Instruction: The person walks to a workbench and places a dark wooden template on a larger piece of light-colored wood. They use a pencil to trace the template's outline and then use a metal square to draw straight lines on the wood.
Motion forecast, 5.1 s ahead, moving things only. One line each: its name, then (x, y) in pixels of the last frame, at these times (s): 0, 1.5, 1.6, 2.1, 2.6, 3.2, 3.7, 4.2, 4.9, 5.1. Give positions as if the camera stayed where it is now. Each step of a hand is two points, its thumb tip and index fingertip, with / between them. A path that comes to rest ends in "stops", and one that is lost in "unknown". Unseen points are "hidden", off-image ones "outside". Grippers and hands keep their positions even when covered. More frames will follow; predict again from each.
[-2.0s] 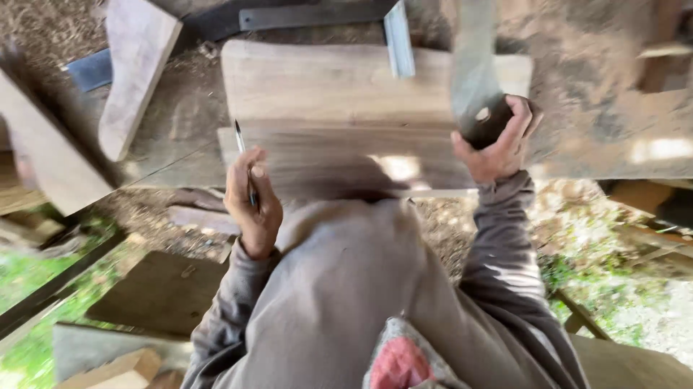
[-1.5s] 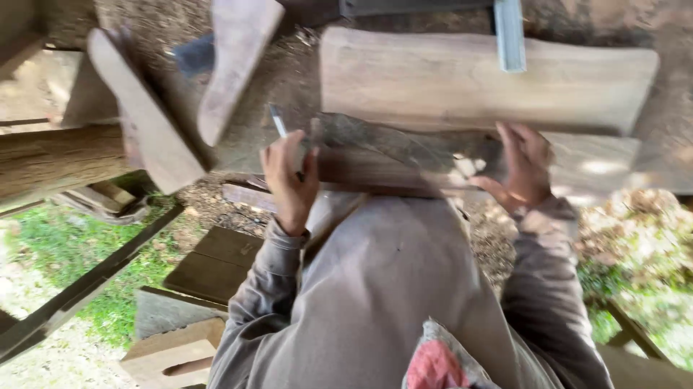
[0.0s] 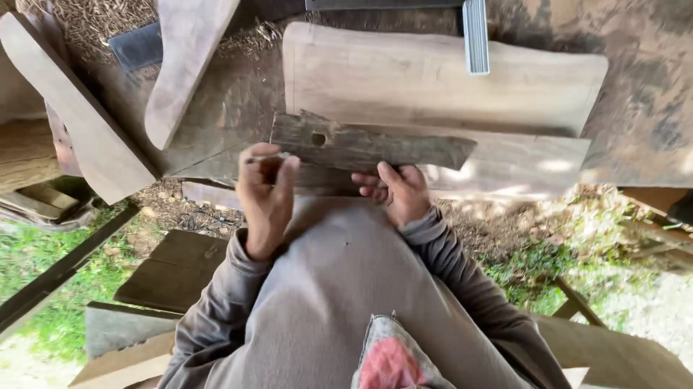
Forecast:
dark wooden template with a hole: (370, 147) (359, 152) (359, 153) (355, 149) (354, 151) (353, 149) (358, 152) (367, 152) (362, 153) (360, 152)
pencil: (266, 158) (253, 151) (252, 148) (256, 145) (256, 145) (255, 145) (252, 151) (263, 150) (263, 149) (259, 156)
left hand: (299, 168)/(287, 155) (271, 152)/(268, 149) (272, 150)/(268, 146) (274, 147)/(270, 144) (274, 147)/(270, 146) (273, 148)/(267, 145) (267, 150)/(259, 148) (281, 153)/(269, 150) (288, 154)/(272, 152) (288, 154)/(271, 155)
right hand: (397, 165)/(391, 157) (424, 167)/(453, 139) (426, 169)/(455, 141) (424, 165)/(455, 136) (422, 166)/(456, 137) (423, 166)/(456, 137) (421, 169)/(450, 141) (430, 166)/(459, 140) (433, 163)/(463, 139) (436, 167)/(463, 142)

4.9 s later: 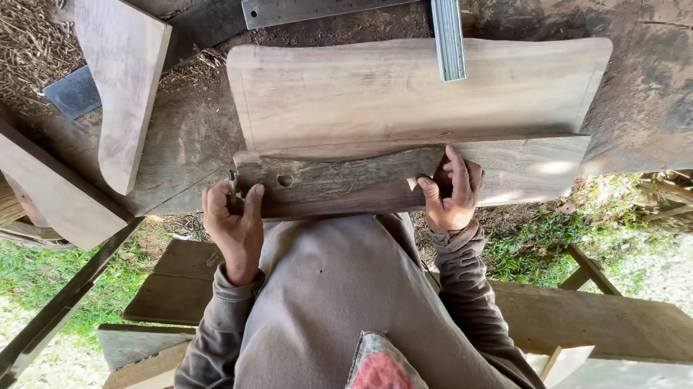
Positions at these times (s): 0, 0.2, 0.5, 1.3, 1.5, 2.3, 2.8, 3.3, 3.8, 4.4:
pencil: (233, 186) (230, 193) (241, 198) (239, 197) (238, 195) (238, 197) (234, 196) (235, 198) (235, 197) (234, 191)
left hand: (260, 186)/(243, 188) (261, 185)/(243, 189) (259, 191)/(235, 184) (261, 191)/(239, 184) (261, 191)/(236, 179) (268, 187)/(245, 173) stops

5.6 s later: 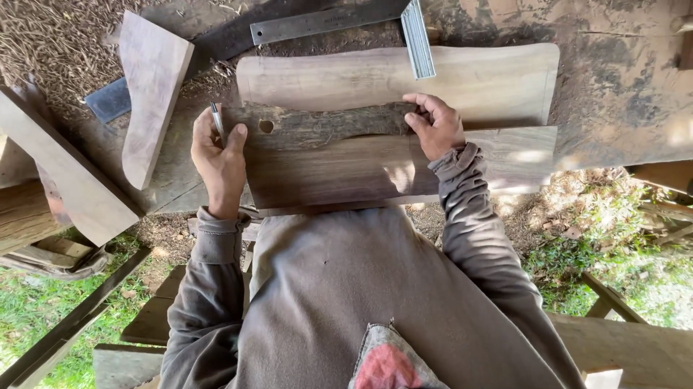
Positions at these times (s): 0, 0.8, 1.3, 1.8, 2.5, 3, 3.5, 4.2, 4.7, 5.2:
dark wooden template with a hole: (318, 125) (323, 124) (326, 126) (316, 139) (370, 156) (369, 154) (357, 163) (348, 172) (347, 168) (349, 164)
pencil: (218, 121) (223, 120) (222, 125) (201, 120) (304, 168) (287, 180) (271, 191) (265, 200) stops
left hand: (242, 126)/(225, 105) (245, 126)/(228, 106) (244, 129)/(224, 108) (232, 123)/(220, 104) (312, 176)/(305, 170) (309, 190)/(297, 155) (273, 190)/(264, 177) (264, 202)/(257, 187) (267, 199)/(260, 182) (268, 195)/(262, 181)
right hand: (409, 115)/(408, 98) (413, 118)/(410, 100) (411, 119)/(408, 102) (404, 132)/(406, 120) (331, 199)/(329, 183) (372, 195)/(384, 185) (405, 189)/(435, 148) (398, 190)/(424, 151) (400, 186)/(425, 147) (400, 185)/(429, 143)

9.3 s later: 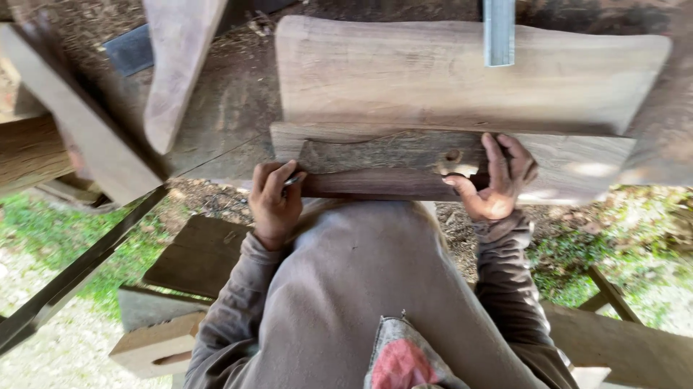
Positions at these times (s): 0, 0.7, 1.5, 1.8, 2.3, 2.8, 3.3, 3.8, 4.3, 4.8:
dark wooden template with a hole: (391, 150) (391, 151) (392, 152) (394, 154) (391, 166) (391, 166) (397, 161) (398, 165) (399, 163) (403, 159)
pencil: (291, 180) (290, 181) (290, 181) (297, 169) (299, 174) (292, 169) (299, 166) (300, 171) (304, 170) (314, 171)
left hand: (303, 173)/(294, 162) (303, 173)/(294, 163) (301, 174)/(293, 164) (302, 172)/(292, 152) (298, 175)/(300, 160) (309, 175)/(283, 142) (318, 172)/(290, 135) (318, 181)/(291, 146) (320, 178)/(293, 143) (326, 172)/(309, 145)
right hand: (444, 179)/(488, 138) (444, 181)/(487, 138) (446, 184)/(487, 141) (458, 182)/(495, 133) (445, 200)/(480, 148) (443, 190)/(491, 143) (457, 186)/(502, 141) (460, 189)/(502, 142) (461, 188)/(503, 139) (471, 178)/(514, 133)

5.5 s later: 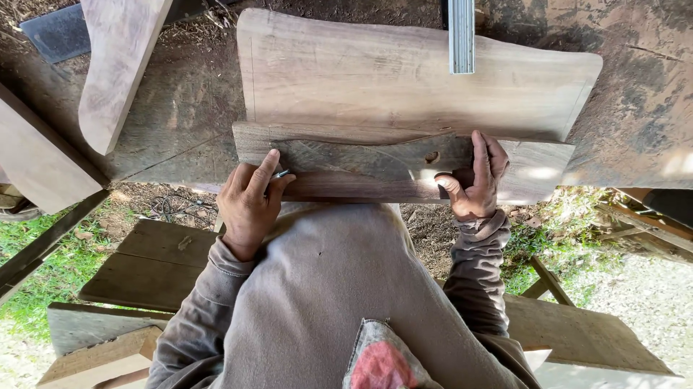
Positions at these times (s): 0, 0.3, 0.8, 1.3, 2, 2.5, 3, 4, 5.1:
dark wooden template with a hole: (371, 159) (371, 159) (371, 159) (373, 157) (373, 155) (376, 156) (368, 148) (380, 155) (386, 159)
pencil: (279, 174) (279, 175) (279, 176) (278, 174) (279, 178) (273, 170) (240, 159) (264, 171) (276, 177)
left hand: (293, 178)/(275, 149) (293, 178)/(275, 150) (294, 180)/(276, 150) (295, 176)/(278, 150) (294, 177)/(276, 155) (291, 176)/(273, 154) (257, 162)/(247, 144) (286, 175)/(270, 156) (295, 176)/(275, 157)
right hand: (437, 182)/(476, 136) (437, 182)/(476, 136) (437, 183)/(476, 136) (446, 179)/(484, 133) (472, 173)/(496, 139) (511, 169)/(527, 152) (484, 166)/(500, 144) (458, 175)/(486, 140) (455, 172)/(477, 139)

